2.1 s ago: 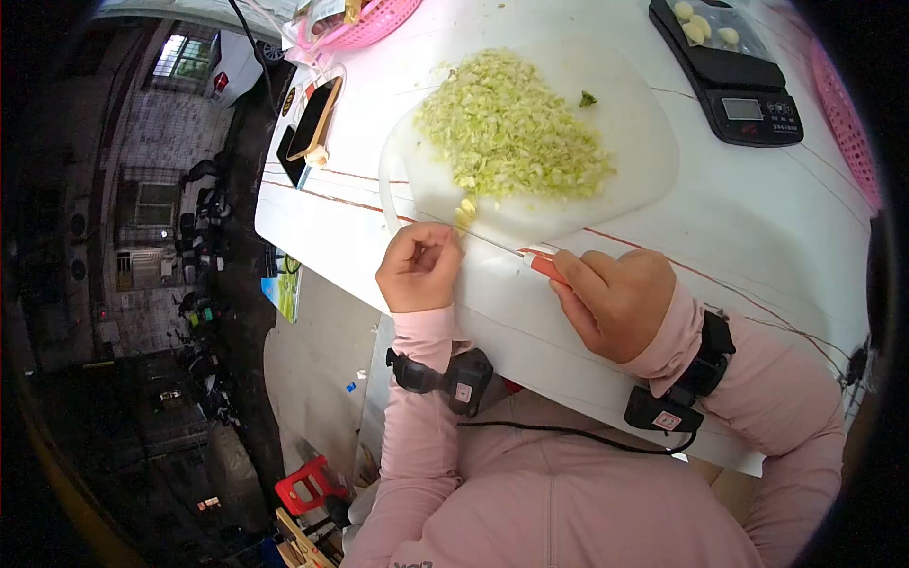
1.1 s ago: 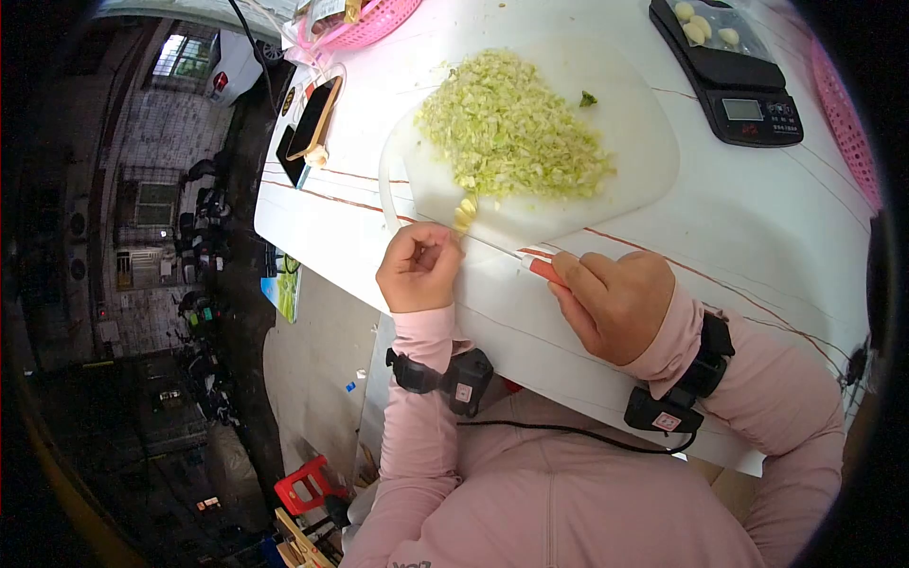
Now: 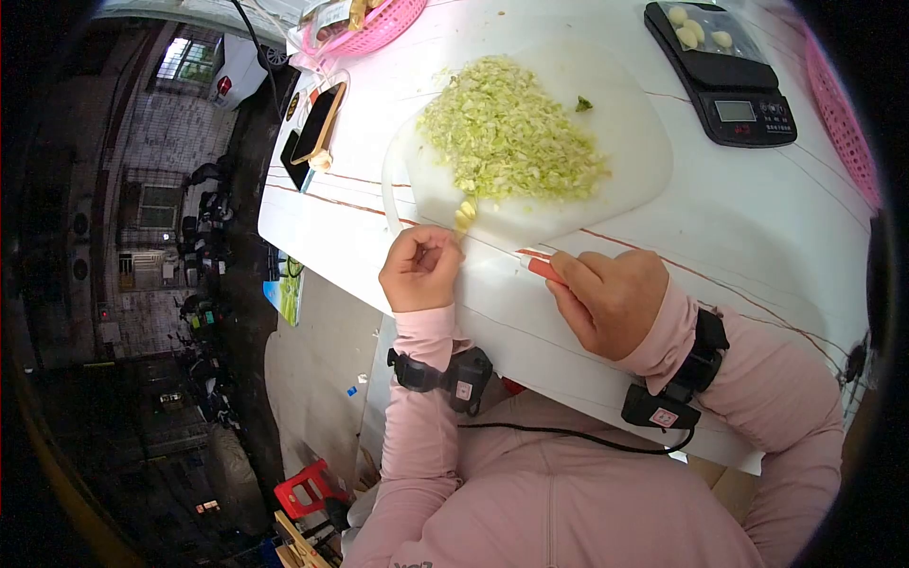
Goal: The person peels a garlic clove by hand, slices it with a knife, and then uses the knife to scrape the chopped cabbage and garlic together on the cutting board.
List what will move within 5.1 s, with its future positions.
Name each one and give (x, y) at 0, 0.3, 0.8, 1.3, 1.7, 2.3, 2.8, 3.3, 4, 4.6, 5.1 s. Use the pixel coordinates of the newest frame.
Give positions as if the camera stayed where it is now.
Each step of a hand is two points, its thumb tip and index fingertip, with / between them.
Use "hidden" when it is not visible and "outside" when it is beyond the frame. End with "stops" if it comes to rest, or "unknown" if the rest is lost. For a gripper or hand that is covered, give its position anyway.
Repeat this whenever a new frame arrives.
orange-handled knife: (524, 261) (525, 262) (524, 262) (524, 264) (525, 256) (534, 234) (535, 232) (536, 230) (536, 231) (531, 244) (521, 260)
peeled garlic clove: (463, 223) (464, 223) (463, 224) (463, 222) (464, 220) (462, 215) (465, 216) (468, 217) (469, 222) (450, 240) (451, 235)
left hand: (451, 238)/(445, 233) (452, 238)/(446, 233) (451, 238)/(444, 233) (451, 240)/(445, 233) (451, 235)/(444, 230) (455, 233)/(442, 202) (468, 236)/(457, 204) (469, 235)/(463, 208) (476, 242)/(468, 212) (457, 255)/(439, 233) (461, 251)/(437, 230)
right hand: (553, 289)/(566, 276) (551, 290)/(567, 280) (551, 290)/(567, 280) (552, 288)/(566, 278) (552, 289)/(568, 276) (565, 269)/(572, 251) (564, 265)/(571, 247) (567, 261)/(577, 254) (566, 262)/(575, 252) (561, 268)/(576, 265) (559, 290)/(556, 273)

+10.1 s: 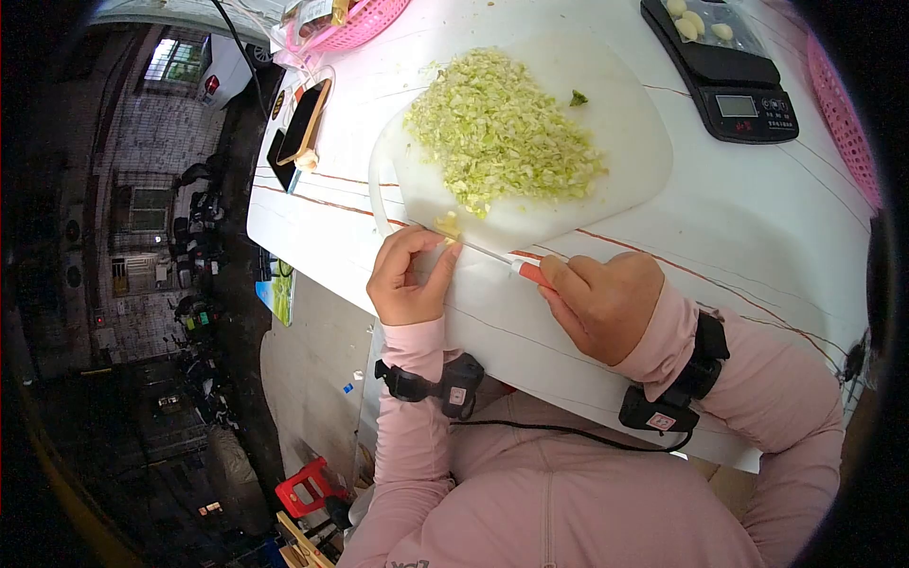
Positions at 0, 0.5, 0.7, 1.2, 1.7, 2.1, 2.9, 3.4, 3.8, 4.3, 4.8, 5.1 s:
orange-handled knife: (516, 266) (519, 260) (520, 259) (519, 266) (525, 250) (531, 229) (533, 226) (527, 238) (526, 242) (528, 241) (527, 247) (525, 248)
left hand: (454, 251)/(436, 239) (450, 253)/(436, 240) (449, 250)/(436, 241) (452, 250)/(438, 241) (446, 246)/(435, 239) (441, 226)/(435, 216) (431, 201)/(442, 188) (445, 237)/(437, 221) (441, 236)/(437, 219) (440, 230)/(437, 220) stops
right hand: (548, 289)/(548, 269) (553, 287)/(554, 269) (557, 285)/(557, 267) (548, 291)/(563, 286) (554, 280)/(565, 269) (561, 262)/(573, 254) (561, 255)/(576, 250) (555, 263)/(571, 257) (554, 269)/(569, 263) (556, 266)/(568, 261) (562, 274)/(573, 269) (557, 274)/(573, 271)

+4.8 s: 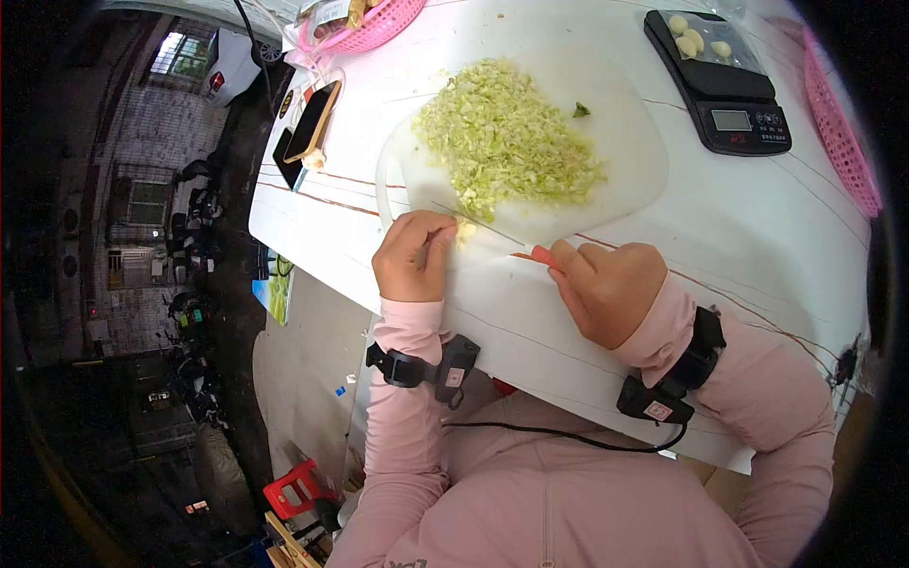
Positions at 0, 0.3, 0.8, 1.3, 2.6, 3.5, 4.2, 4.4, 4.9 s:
left hand: (447, 230)/(444, 220) (447, 230)/(443, 220) (446, 232)/(445, 221) (453, 234)/(450, 223) (453, 253)/(449, 238) (459, 246)/(455, 237) stops

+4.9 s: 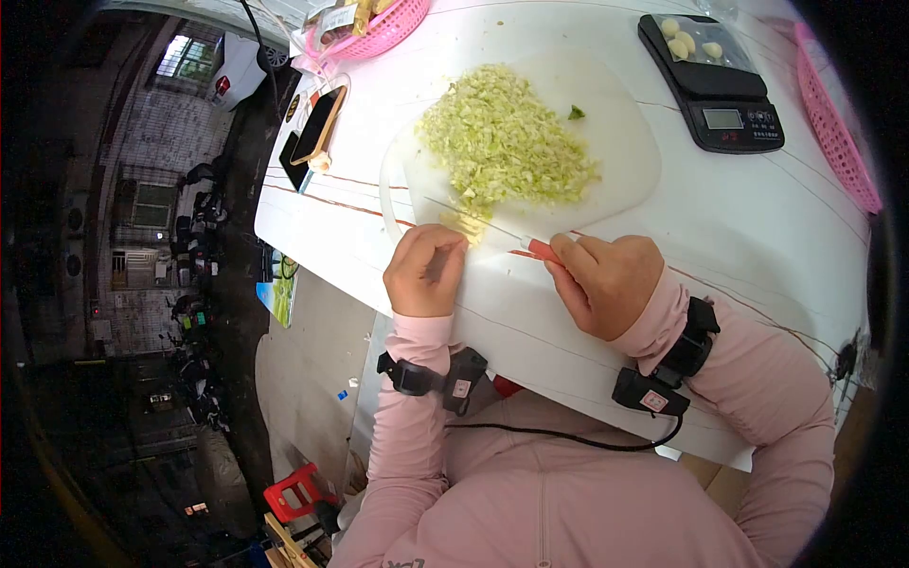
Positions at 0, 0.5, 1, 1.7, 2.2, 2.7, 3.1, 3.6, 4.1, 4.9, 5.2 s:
left hand: (461, 245)/(454, 237) (458, 248)/(456, 239) (458, 249)/(456, 240) (461, 247)/(456, 239) (462, 246)/(456, 239) (459, 250)/(457, 240) (449, 247)/(449, 240) (415, 237)/(424, 254) (392, 243)/(414, 258) (440, 252)/(426, 224) (439, 253)/(430, 231)
right hand: (553, 267)/(572, 266) (559, 262)/(566, 253) (550, 270)/(566, 265) (551, 273)/(567, 273) (549, 268)/(568, 270) (553, 267)/(569, 266) (560, 262)/(559, 248) (554, 275)/(544, 259) (557, 267)/(550, 248) (559, 259)/(551, 239) (561, 259)/(551, 240)

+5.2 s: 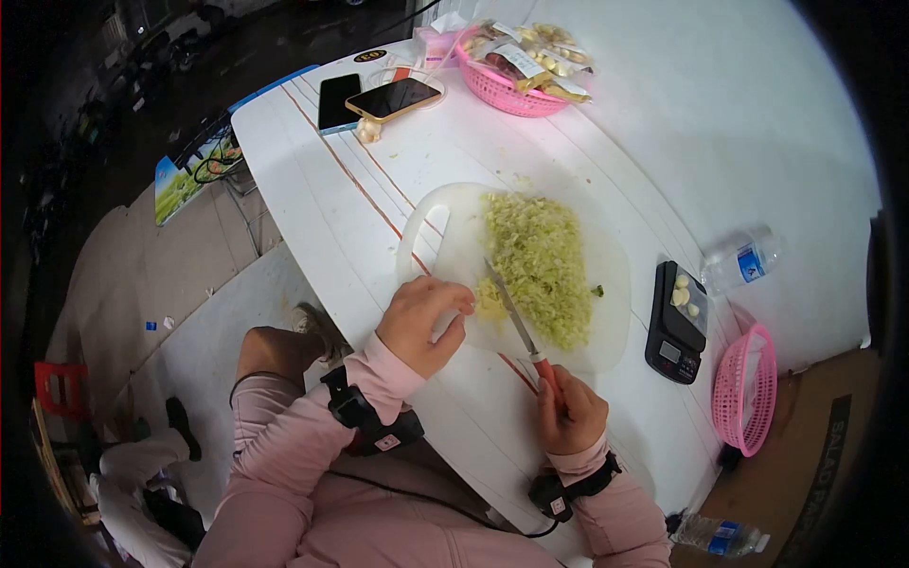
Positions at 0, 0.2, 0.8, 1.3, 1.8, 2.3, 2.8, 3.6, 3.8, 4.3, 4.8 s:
left hand: (453, 317)/(467, 297) (455, 322)/(473, 309) (453, 322)/(472, 306) (451, 329)/(474, 323) (447, 341)/(479, 337) (449, 341)/(482, 336) (460, 337)/(479, 322) (464, 342)/(494, 319) (465, 342)/(495, 313) (462, 335)/(487, 306) (465, 337)/(487, 313)

